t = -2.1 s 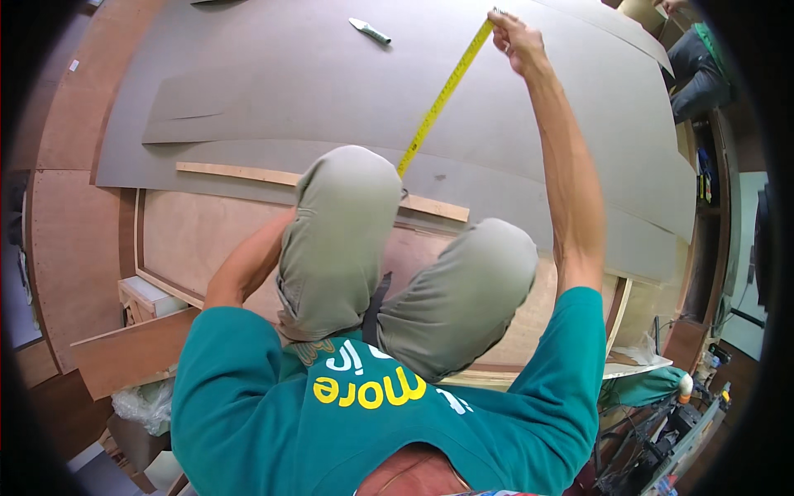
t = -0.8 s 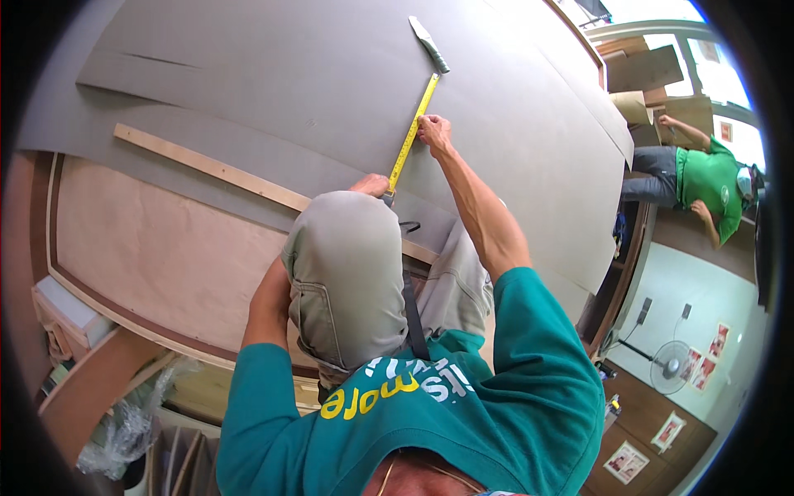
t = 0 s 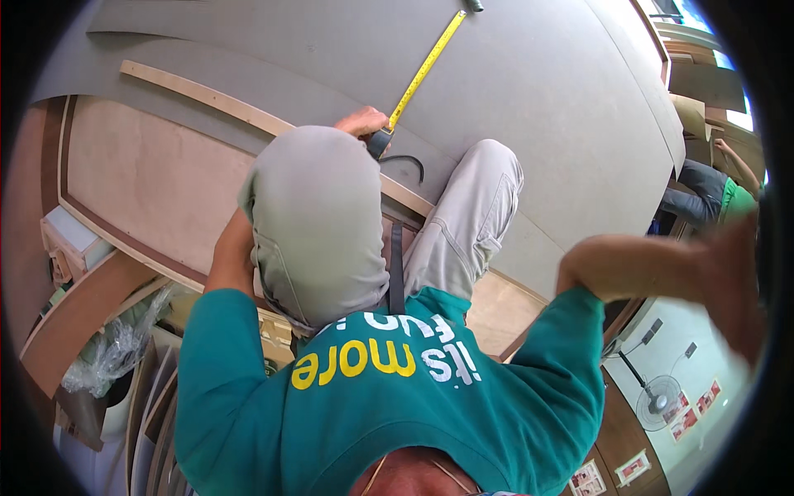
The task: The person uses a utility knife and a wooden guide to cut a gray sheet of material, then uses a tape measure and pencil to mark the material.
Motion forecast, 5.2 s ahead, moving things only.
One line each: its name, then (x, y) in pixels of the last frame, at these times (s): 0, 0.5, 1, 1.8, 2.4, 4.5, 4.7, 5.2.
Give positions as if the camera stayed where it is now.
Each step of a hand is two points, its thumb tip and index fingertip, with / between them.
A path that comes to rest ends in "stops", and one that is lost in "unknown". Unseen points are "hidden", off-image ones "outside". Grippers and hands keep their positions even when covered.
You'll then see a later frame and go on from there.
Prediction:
yellow and black tape measure: (378, 141) (387, 137) (381, 140) (380, 142) (379, 143) (244, 191) (222, 197) (243, 211)
yellow pencil: hidden (724, 227) (430, 44) (427, 55) (426, 56) outside hidden hidden
left hand: (390, 127)/(392, 133) (391, 128)/(392, 137) (385, 129)/(384, 138) (383, 130)/(386, 140) (381, 131)/(384, 139) (273, 144)/(263, 130) (234, 167)/(222, 156) (254, 114)/(249, 97)
right hand: (705, 226)/(696, 179) (687, 247)/(690, 228) (414, 62)/(415, 63) (416, 72)/(421, 72) (415, 73)/(419, 71) outside unknown

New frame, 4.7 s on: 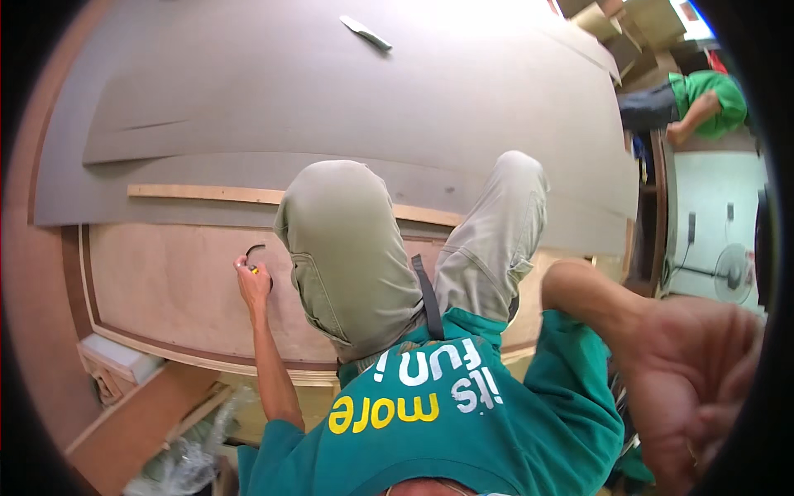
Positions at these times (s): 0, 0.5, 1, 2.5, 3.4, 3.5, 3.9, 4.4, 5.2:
long wooden guide strip: (279, 197) (279, 197) (279, 197) (279, 197) (311, 208) (314, 206) (363, 164) (383, 139) (358, 147)
left hand: (260, 261)/(246, 255) (263, 208)/(254, 194) (543, 92)/(557, 85) (521, 181)/(532, 177) (310, 222)/(313, 200) (303, 221)/(309, 198) (333, 171)/(341, 157) (356, 150)/(364, 135) (249, 139)/(210, 143)

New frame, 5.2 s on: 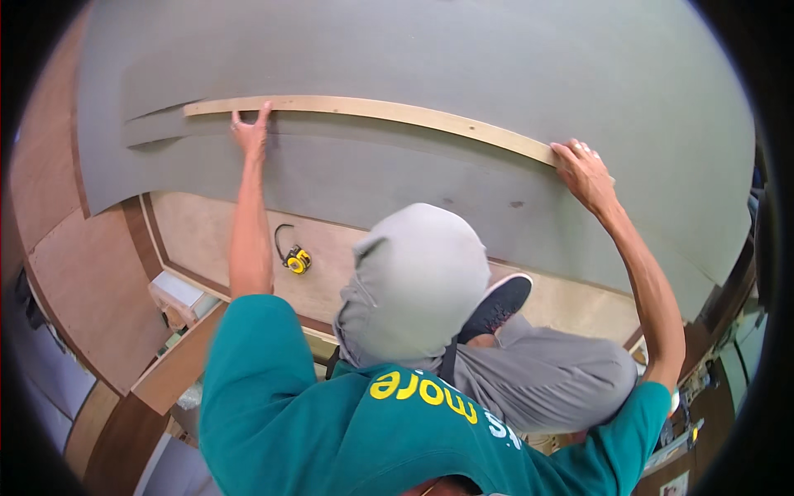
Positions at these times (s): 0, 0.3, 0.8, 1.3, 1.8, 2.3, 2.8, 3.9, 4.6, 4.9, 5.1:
long wooden guide strip: (391, 112) (383, 104) (393, 103) (407, 108) (407, 111) (398, 106) (395, 106) (404, 109) (403, 105) (384, 101) (381, 102)
left hand: (272, 102)/(237, 108) (273, 101)/(235, 109) (274, 98)/(235, 108) (268, 101)/(232, 110) (267, 102)/(231, 108) (271, 100)/(232, 106) (273, 99)/(234, 106) (268, 99)/(230, 105) (294, 96)/(247, 99) (297, 94)/(253, 100) (298, 95)/(259, 102)
right hand: (564, 170)/(558, 148) (569, 164)/(560, 139) (568, 162)/(560, 137) (566, 162)/(560, 138) (566, 163)/(559, 140) (567, 164)/(561, 139) (569, 163)/(561, 138) (564, 161)/(559, 137) (581, 163)/(589, 163) stops

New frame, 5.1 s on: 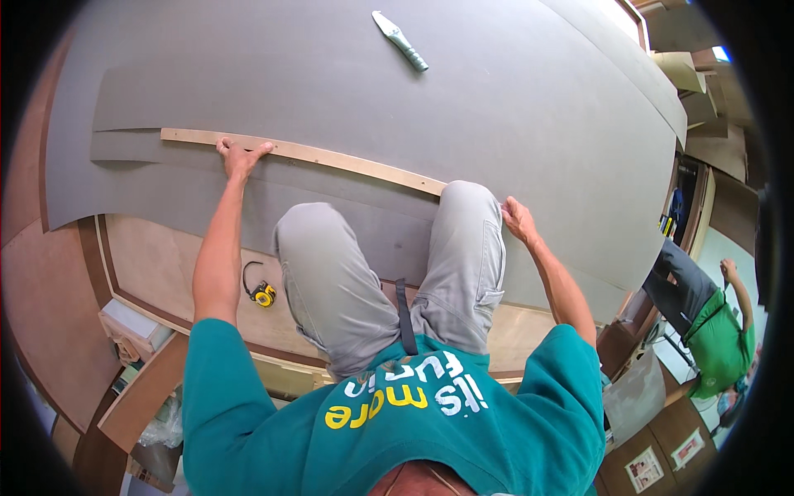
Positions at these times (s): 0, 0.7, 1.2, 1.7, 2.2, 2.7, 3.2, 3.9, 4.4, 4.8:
long wooden guide strip: (345, 162) (324, 168) (309, 159) (310, 154) (313, 157) (317, 157) (316, 159) (315, 159) (304, 161) (311, 162)
green-handled utility knife: (399, 41) (398, 43) (284, 115) (230, 124) (357, 140) (248, 130) (327, 134) (430, 177) (226, 135) (301, 148)
right hand: (500, 210)/(507, 210) (393, 55)/(402, 38) (279, 117)/(277, 104) (228, 130)/(220, 119) (341, 145)/(328, 129) (253, 142)/(249, 131) (323, 140)/(321, 130) (426, 179)/(420, 166) (228, 142)/(228, 134) (306, 153)/(301, 142)

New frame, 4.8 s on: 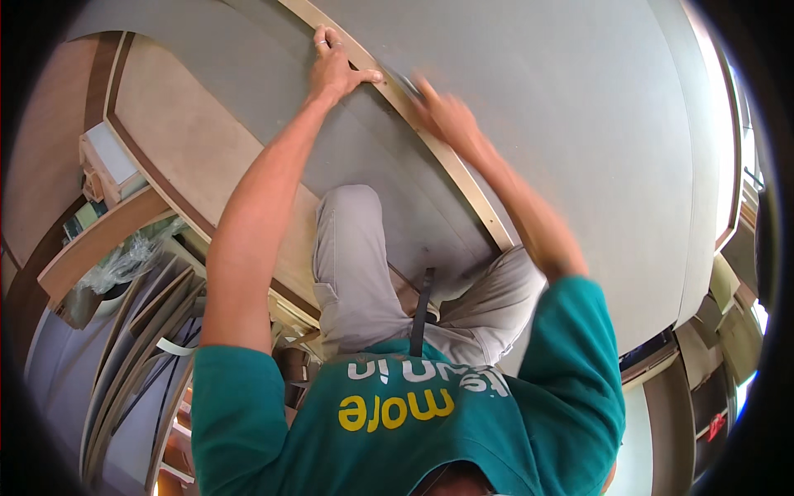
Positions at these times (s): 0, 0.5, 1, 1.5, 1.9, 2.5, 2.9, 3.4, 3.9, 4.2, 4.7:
green-handled utility knife: (409, 87) (379, 29) (382, 56) (399, 44) (341, 12) (385, 39) (341, 7) (585, 149) (605, 141) stops
left hand: (380, 76)/(327, 33) (378, 76)/(330, 28) (384, 77)/(331, 29) (380, 75)/(329, 27) (387, 74)/(341, 31) (383, 74)/(333, 26) (391, 80)/(351, 31) (377, 71)/(328, 26) stops
right hand: (417, 105)/(419, 87) (384, 44)/(390, 34) (388, 70)/(390, 51) (404, 59)/(409, 48) (348, 26)/(355, 13) (387, 52)/(392, 39) (359, 31)/(361, 12) (579, 161)/(586, 152) (497, 23)/(510, 5) (485, 15)/(495, 2) (472, 2)/(480, 8)

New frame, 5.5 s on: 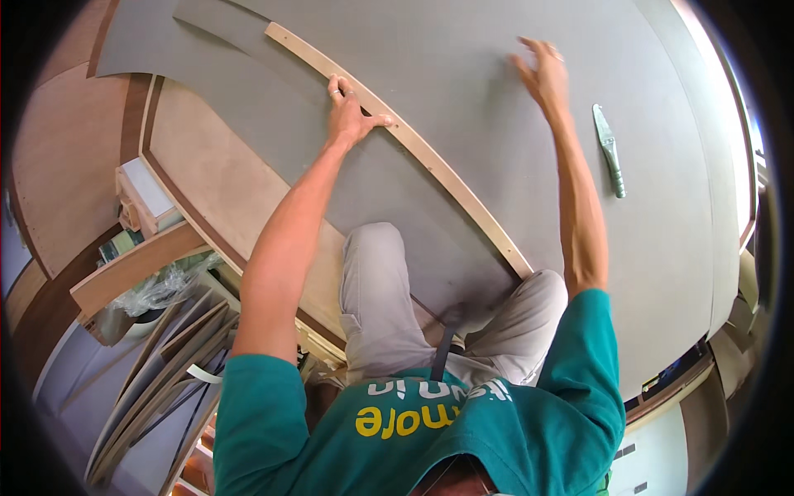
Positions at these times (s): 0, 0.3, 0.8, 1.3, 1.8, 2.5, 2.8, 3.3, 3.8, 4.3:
green-handled utility knife: (608, 149) (610, 140) (378, 71) (362, 57) (345, 61) (424, 115) (342, 57) (455, 152) (391, 104) (423, 110)
left hand: (392, 120)/(341, 79) (394, 118)/(341, 77) (393, 121)/(341, 79) (395, 122)/(341, 81) (395, 121)/(351, 78) (395, 116)/(344, 80) (397, 124)/(364, 83) (391, 118)/(339, 77) (394, 118)/(343, 80) (391, 114)/(340, 74)
right hand: (508, 56)/(518, 42) (607, 156)/(623, 146) (387, 82)/(395, 71) (369, 71)/(378, 59) (352, 74)/(364, 63) (433, 132)/(438, 121) (354, 78)/(358, 65) (461, 166)/(464, 153) (408, 124)/(411, 109) (436, 126)/(443, 117)

